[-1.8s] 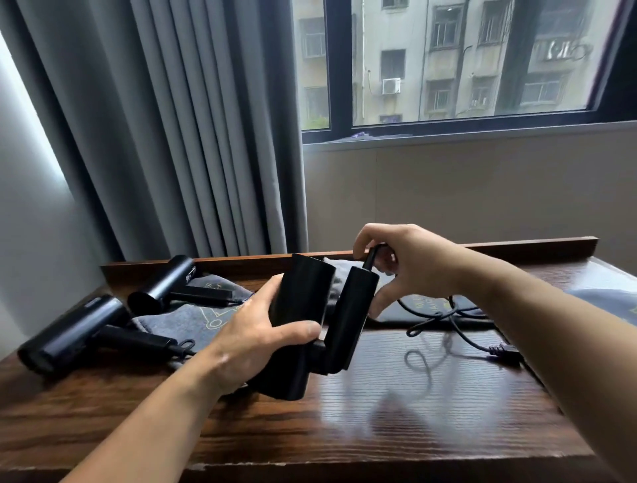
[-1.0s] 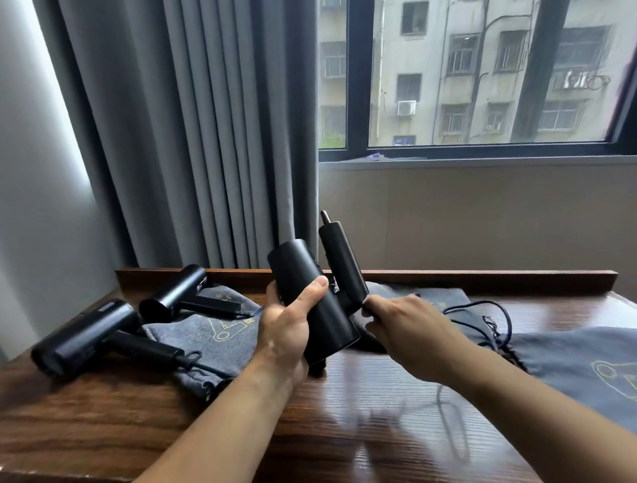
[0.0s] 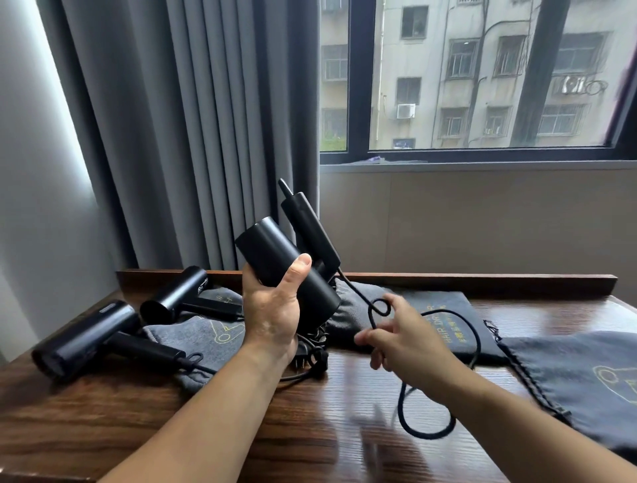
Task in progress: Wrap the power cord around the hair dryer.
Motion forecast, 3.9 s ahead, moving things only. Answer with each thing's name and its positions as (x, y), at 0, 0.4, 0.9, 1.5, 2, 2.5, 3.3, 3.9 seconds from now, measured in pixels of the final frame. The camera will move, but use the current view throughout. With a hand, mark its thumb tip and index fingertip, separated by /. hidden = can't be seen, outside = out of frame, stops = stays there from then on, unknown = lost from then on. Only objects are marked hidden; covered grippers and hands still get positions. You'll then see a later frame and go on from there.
black folding hair dryer: (292, 267) (286, 277) (310, 312) (293, 296) (296, 308) (326, 331) (324, 320) (282, 270)
black power cord with plug: (418, 364) (393, 338) (392, 318) (382, 358) (388, 349) (420, 340) (419, 373) (369, 350)
left hand: (313, 255)/(285, 246) (309, 270)/(280, 255) (331, 329)/(307, 291) (292, 288)/(316, 284) (318, 314)/(291, 290) (342, 347)/(329, 306) (324, 329)/(342, 305) (308, 274)/(272, 251)
right hand: (365, 338)/(373, 300) (352, 351)/(368, 353) (366, 237)/(356, 242) (342, 357)/(337, 355) (356, 344)/(360, 347) (359, 264)/(349, 262) (388, 272)/(385, 272) (363, 362)/(364, 346)

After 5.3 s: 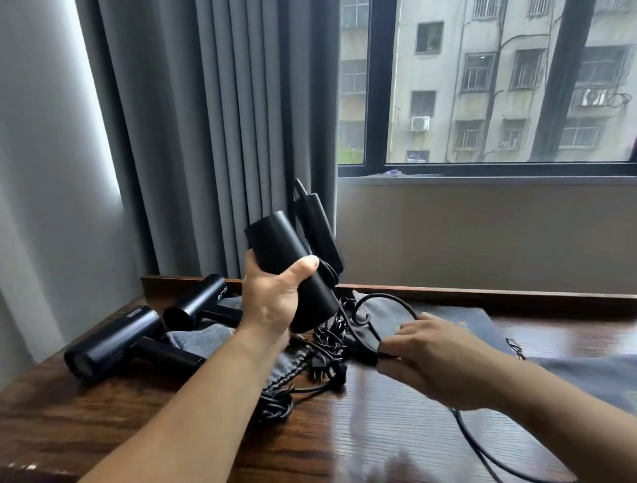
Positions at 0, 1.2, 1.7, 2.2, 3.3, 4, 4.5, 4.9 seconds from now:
black folding hair dryer: (297, 261) (321, 301) (289, 292) (337, 345) (312, 291) (351, 396) (323, 295) (337, 318)
black power cord with plug: (383, 344) (492, 377) (457, 338) (506, 330) (379, 350) (414, 319) (386, 348) (384, 395)
left hand: (317, 260)/(287, 245) (331, 311)/(336, 285) (311, 291)/(278, 274) (343, 367)/(340, 313) (340, 303)/(303, 270) (348, 423)/(371, 347) (340, 299)/(325, 269) (358, 350)/(327, 292)
right hand: (377, 358)/(400, 367) (394, 305)/(411, 315) (358, 346)/(377, 352) (395, 263)/(396, 258) (371, 350)/(381, 362) (415, 302)/(430, 305) (391, 357)/(393, 374) (397, 397)/(400, 403)

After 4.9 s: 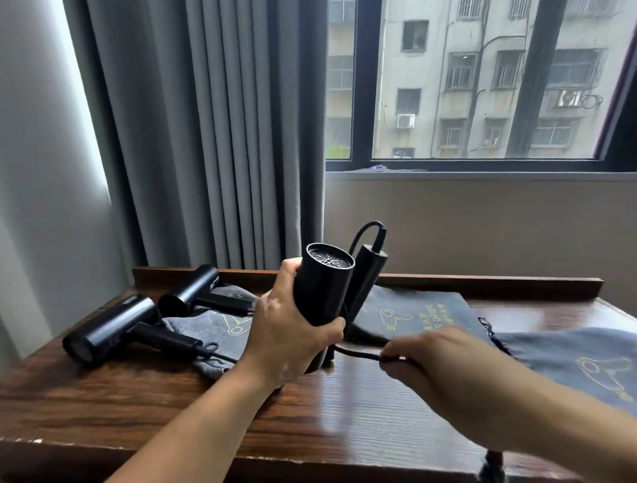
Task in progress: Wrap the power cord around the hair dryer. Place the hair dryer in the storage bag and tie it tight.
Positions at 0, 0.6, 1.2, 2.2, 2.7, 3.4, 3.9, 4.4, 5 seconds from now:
black folding hair dryer: (326, 294) (355, 382) (316, 303) (374, 338) (431, 297) (455, 299) (475, 316) (508, 383) (513, 411)
black power cord with plug: (368, 356) (401, 321) (355, 327) (404, 344) (457, 297) (483, 297) (500, 307) (532, 363) (520, 379)
gray drawstring storage bag: (418, 317) (418, 317) (418, 317) (418, 317) (418, 317) (444, 336) (433, 335) (417, 329) (423, 334)
left hand: (345, 321)/(318, 271) (358, 407)/(377, 353) (334, 297)/(313, 281) (388, 329)/(372, 310) (390, 283)/(398, 295) (422, 343)/(421, 339) (407, 371)/(390, 363) (388, 349)/(410, 356) (400, 357)/(406, 304)
right hand: (379, 355)/(382, 363) (419, 286)/(421, 285) (365, 373)/(365, 374) (394, 383)/(431, 304) (463, 311)/(433, 290) (496, 312)/(451, 301) (526, 332)/(475, 310) (576, 399)/(509, 374) (550, 406)/(516, 416)

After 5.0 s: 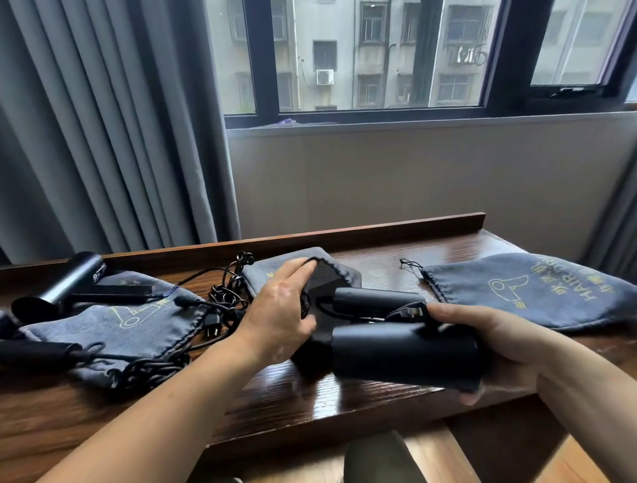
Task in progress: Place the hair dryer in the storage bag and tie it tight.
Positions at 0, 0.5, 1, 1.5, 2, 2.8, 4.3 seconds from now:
black folding hair dryer: (403, 344) (385, 316) (380, 310) hidden hidden hidden hidden
gray drawstring storage bag: (304, 289) (304, 285) (317, 278) (310, 274) (308, 277) (304, 296) (296, 291)
left hand: (310, 314)/(313, 260) (335, 324)/(350, 257) (346, 331)/(371, 267) (338, 324)/(336, 278) (298, 299)/(298, 286) (255, 338)/(257, 339) (256, 308)/(242, 334)
right hand: (429, 333)/(409, 346) (376, 292)/(374, 298) (352, 278)/(357, 279) (334, 292)/(337, 316) (356, 312)/(348, 314) (386, 333)/(362, 328) (360, 305)/(394, 328)

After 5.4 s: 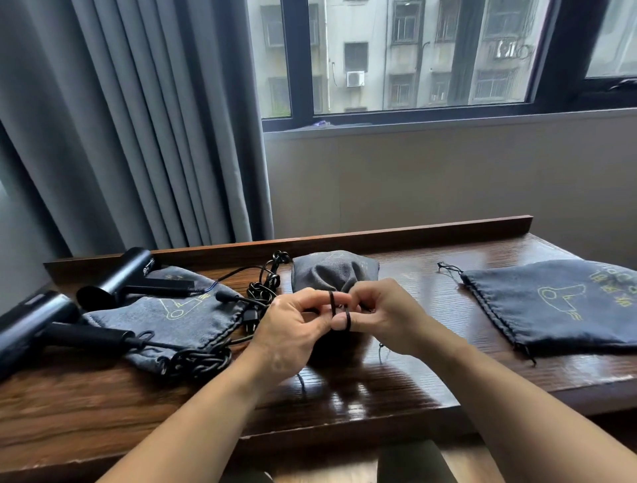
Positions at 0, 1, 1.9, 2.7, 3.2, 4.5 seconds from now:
gray drawstring storage bag: (335, 277) (334, 290) (333, 296) (330, 285) (329, 290) (331, 308)
left hand: (338, 311)/(348, 300) (308, 280)/(296, 313) (285, 355)/(272, 355) (339, 313)/(346, 299) (332, 330)/(345, 318) (303, 293)/(289, 281)
right hand: (327, 324)/(352, 322) (373, 287)/(382, 307) (397, 317)/(416, 329) (322, 329)/(349, 325) (339, 331)/(342, 336) (372, 313)/(373, 292)

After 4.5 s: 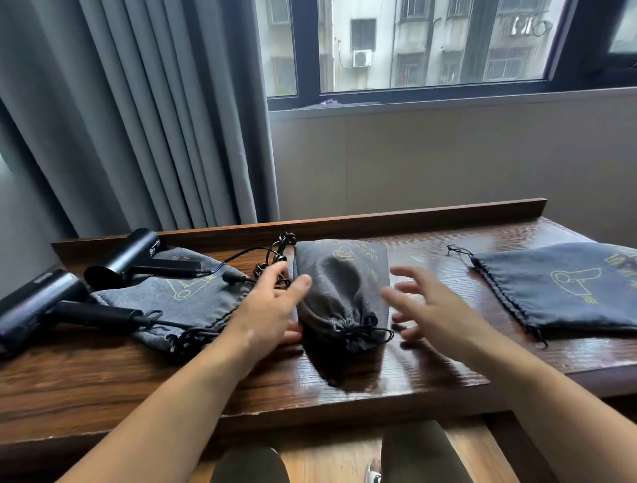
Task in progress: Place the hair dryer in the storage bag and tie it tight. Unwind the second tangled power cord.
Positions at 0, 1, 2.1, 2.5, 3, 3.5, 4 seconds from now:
gray drawstring storage bag: (340, 289) (463, 247) (513, 222) stops
gray drawstring storage bag: (562, 286) outside (410, 253) (374, 267) (396, 246) (403, 263) (403, 263)
black hair dryer with white logo: (129, 259) (129, 259) (129, 259) (129, 259) (128, 255) (133, 234) (204, 225)
tangled black power cord: (274, 259) (274, 259) (274, 259) (274, 259) (274, 259) (276, 257) (316, 274)
left hand: (311, 273)/(297, 262) (480, 254)/(451, 225) (344, 245)/(346, 246) (248, 284)/(245, 268) (180, 279)/(188, 261) (186, 248)/(193, 226) (273, 264)/(285, 230)
right hand: (383, 293)/(383, 274) (586, 228)/(581, 222) (358, 261)/(366, 269) (320, 293)/(336, 305) (337, 262)/(351, 265) (260, 293)/(267, 256) (301, 305)/(319, 278)

